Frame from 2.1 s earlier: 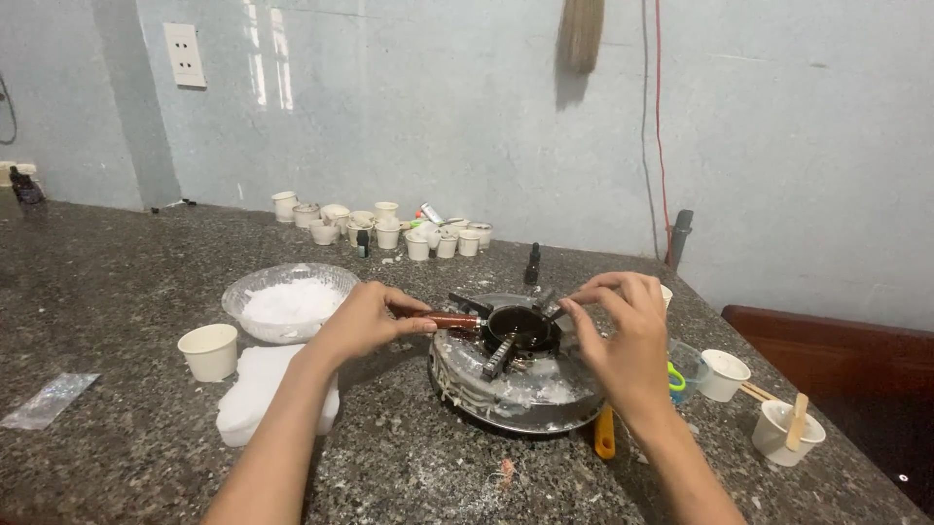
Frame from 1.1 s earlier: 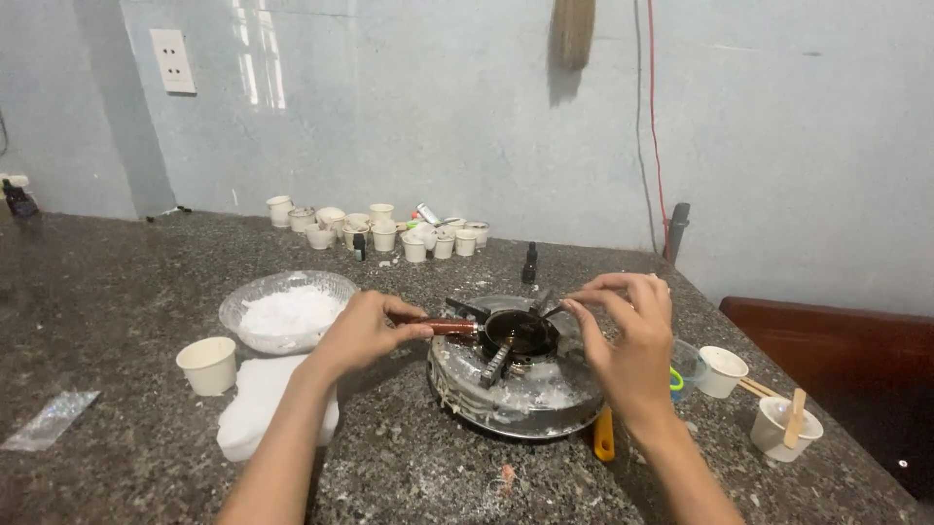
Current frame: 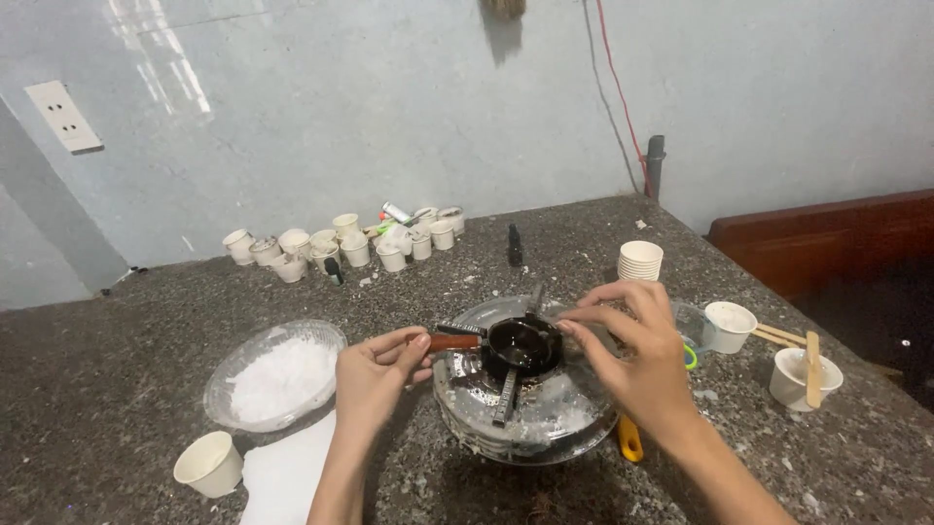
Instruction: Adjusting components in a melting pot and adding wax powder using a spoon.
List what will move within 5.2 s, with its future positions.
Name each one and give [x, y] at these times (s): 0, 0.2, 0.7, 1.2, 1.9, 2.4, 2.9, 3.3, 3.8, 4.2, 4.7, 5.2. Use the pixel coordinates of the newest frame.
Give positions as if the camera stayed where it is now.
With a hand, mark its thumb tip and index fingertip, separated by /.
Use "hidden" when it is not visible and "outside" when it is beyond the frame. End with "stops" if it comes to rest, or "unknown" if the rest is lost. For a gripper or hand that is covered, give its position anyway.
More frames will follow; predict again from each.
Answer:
small black melting pot with wooden handle: [518, 346] [513, 336] [489, 323] [404, 444] [399, 460] stops
small metal spoon: [552, 324] [554, 325] [551, 312] [449, 448] [431, 471] [432, 466] [424, 455] [410, 450] [434, 439] [447, 357] [374, 351] [362, 366]
clear bowl of white wax powder: [276, 376] [276, 376] [276, 376] [276, 376] [276, 376] [276, 376] [283, 374] [285, 338] [312, 325] [328, 341] stops
left hand: [430, 344]/[427, 330] [421, 337]/[419, 324] [387, 342]/[377, 335] [288, 518]/[272, 494] outside [162, 417]/[164, 435] [227, 385]/[219, 417] [212, 350]/[239, 381] [234, 326]/[257, 327] [251, 338]/[250, 329] [248, 342]/[250, 330] [248, 346]/[249, 334]
right hand: [565, 330]/[568, 318] [567, 327]/[570, 315] [574, 311]/[575, 307] [464, 453]/[449, 429] [459, 497]/[442, 485] [461, 486]/[446, 465] [442, 461]/[433, 450] [422, 471]/[411, 449] [471, 460]/[447, 417] [473, 376]/[459, 361] [394, 366]/[383, 357] [375, 382]/[377, 378]

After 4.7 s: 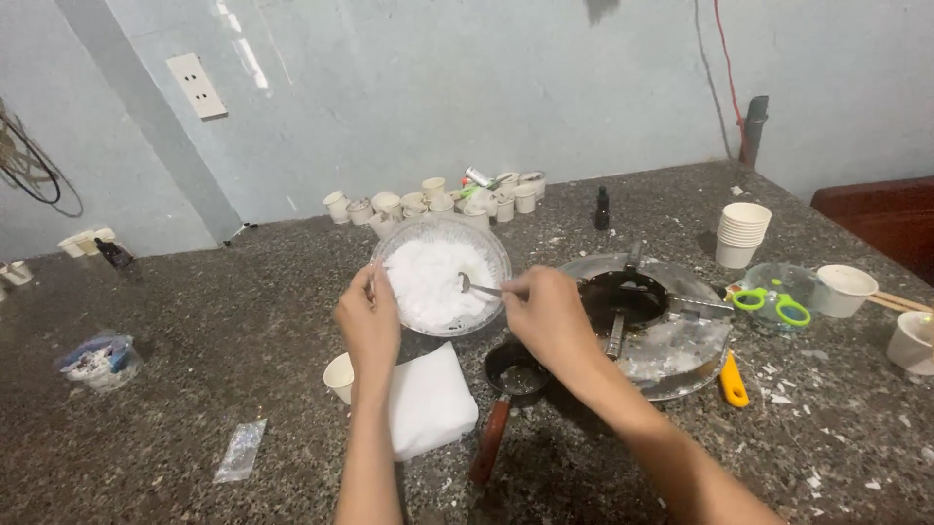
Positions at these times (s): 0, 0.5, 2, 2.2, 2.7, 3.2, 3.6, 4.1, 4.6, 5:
small metal spoon: [487, 289] [477, 301] hidden hidden [417, 346] [475, 285] [487, 287] [503, 280] [507, 277] [529, 276]
left hand: [382, 274]/[379, 266] [377, 280]/[374, 271] [416, 271]/[402, 257] [394, 272]/[388, 263] [396, 270]/[405, 271] [388, 263]/[392, 263] [382, 259]/[389, 262] [383, 262]/[397, 274] [385, 271]/[395, 288] [381, 276]/[387, 294]
right hand: [507, 303]/[494, 295] [491, 315]/[488, 314] [427, 320]/[430, 315] [429, 330]/[418, 314] [427, 345]/[430, 338] [486, 277]/[495, 267] [506, 268]/[501, 274] [527, 274]/[517, 277] [545, 266]/[534, 266] [565, 261]/[555, 260]

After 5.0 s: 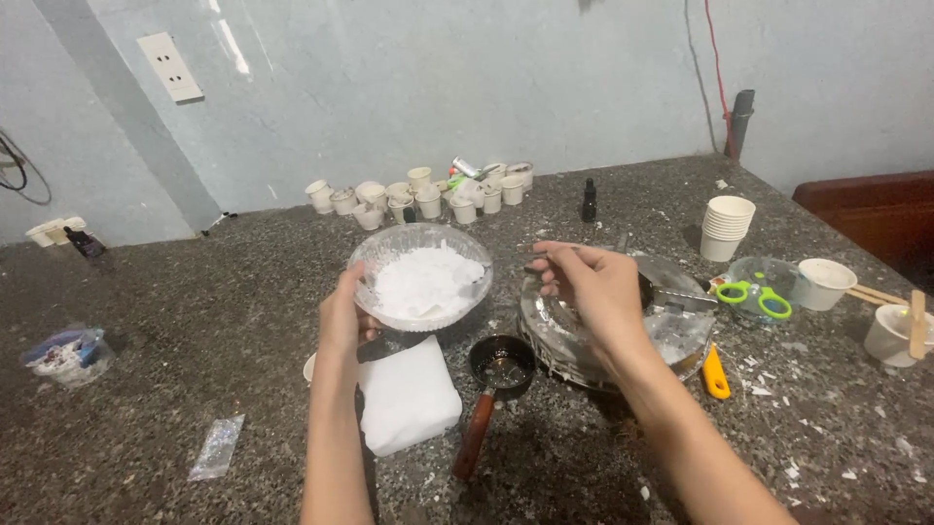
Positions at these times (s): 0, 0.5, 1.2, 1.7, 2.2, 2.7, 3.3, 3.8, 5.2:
small metal spoon: [514, 268] [537, 325] [534, 287] [487, 246] [485, 279] [487, 268] [502, 265] [529, 339] [484, 280]
clear bowl of white wax powder: [420, 277] [399, 268] [410, 269] [426, 280] [420, 275] [424, 273] [396, 260] [382, 256] [424, 273]
left hand: [362, 268]/[370, 286] [344, 265]/[346, 280] [357, 265]/[358, 275] [370, 268]/[382, 282] [364, 264]/[376, 281] [367, 262]/[381, 279] [348, 267]/[352, 277] [333, 264]/[327, 272] [369, 269]/[379, 283]
right hand: [550, 253]/[540, 252] [564, 323]/[550, 321] [571, 278]/[563, 275] [514, 237]/[505, 233] [518, 264]/[504, 264] [519, 257]/[513, 256] [543, 247]/[533, 245] [553, 321]/[537, 318] [496, 271]/[487, 277]

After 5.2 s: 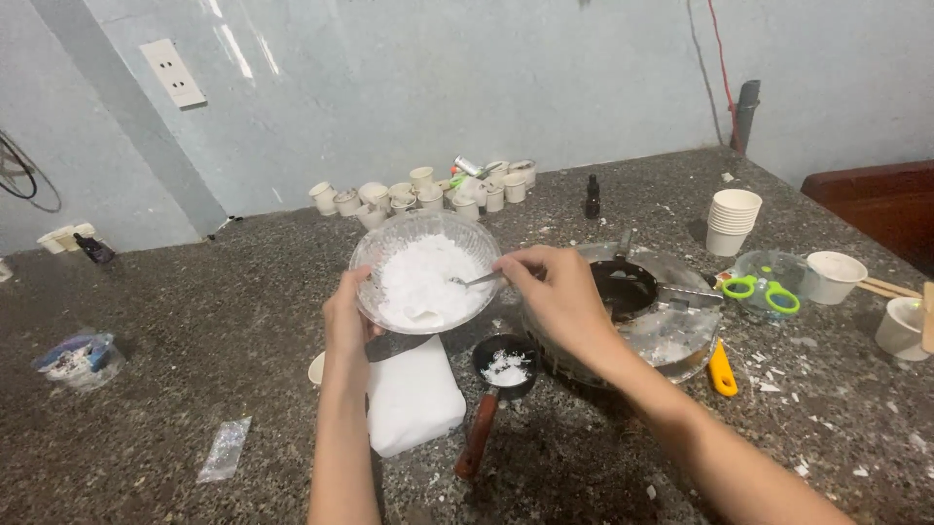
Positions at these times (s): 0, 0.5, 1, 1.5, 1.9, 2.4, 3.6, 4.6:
small metal spoon: [485, 279] [482, 267] [510, 269] [537, 319] [531, 325] [493, 246] [491, 254] [525, 338]
clear bowl of white wax powder: [426, 273] [429, 272] [415, 269] [402, 262] [408, 264] [432, 278] [421, 274] [415, 301]
left hand: [370, 269]/[381, 283] [376, 266]/[387, 283] [364, 266]/[374, 278] [351, 267]/[349, 271] [359, 267]/[356, 270] [376, 271]/[386, 280] [371, 273]/[379, 291] [358, 288]/[345, 292]
right hand: [496, 269]/[487, 276] [516, 262]/[507, 261] [549, 255]/[539, 254] [560, 313]/[548, 316] [556, 314]/[545, 317] [511, 239]/[503, 240] [536, 248]/[526, 249] [548, 333]/[540, 335]

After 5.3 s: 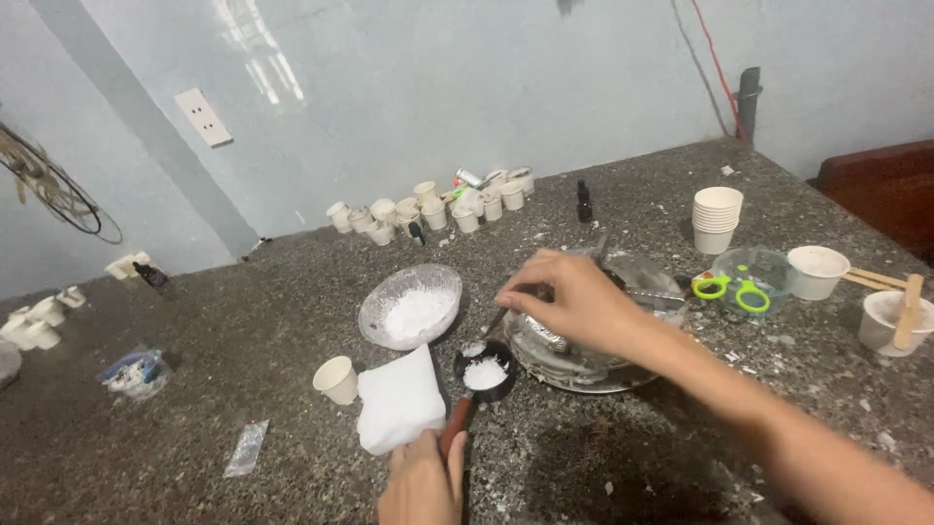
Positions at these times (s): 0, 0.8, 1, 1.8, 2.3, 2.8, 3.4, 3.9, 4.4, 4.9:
small black melting pot with wooden handle: [483, 370] [529, 255] [560, 257] [591, 298] [584, 302] [582, 306] stops
small metal spoon: [492, 325] [552, 249] [585, 241] [598, 272] [591, 281] [599, 288] [592, 284] [587, 282] [589, 286] [588, 290]
left hand: [463, 436]/[441, 459] [483, 319]/[476, 326] [507, 301]/[507, 316] [517, 314]/[507, 335] [513, 320]/[502, 339] [507, 320]/[504, 332] [502, 316]/[507, 327] [502, 323]/[495, 327] [497, 327]/[498, 326] [498, 334]/[495, 323]
right hand: [501, 307]/[498, 303] [572, 238]/[565, 229] [596, 228]/[590, 222] [608, 255]/[606, 249] [600, 256]/[592, 254] [595, 264]/[605, 270] [595, 263]/[592, 267] [590, 265]/[588, 265] [590, 268]/[584, 263] [592, 264]/[592, 272]

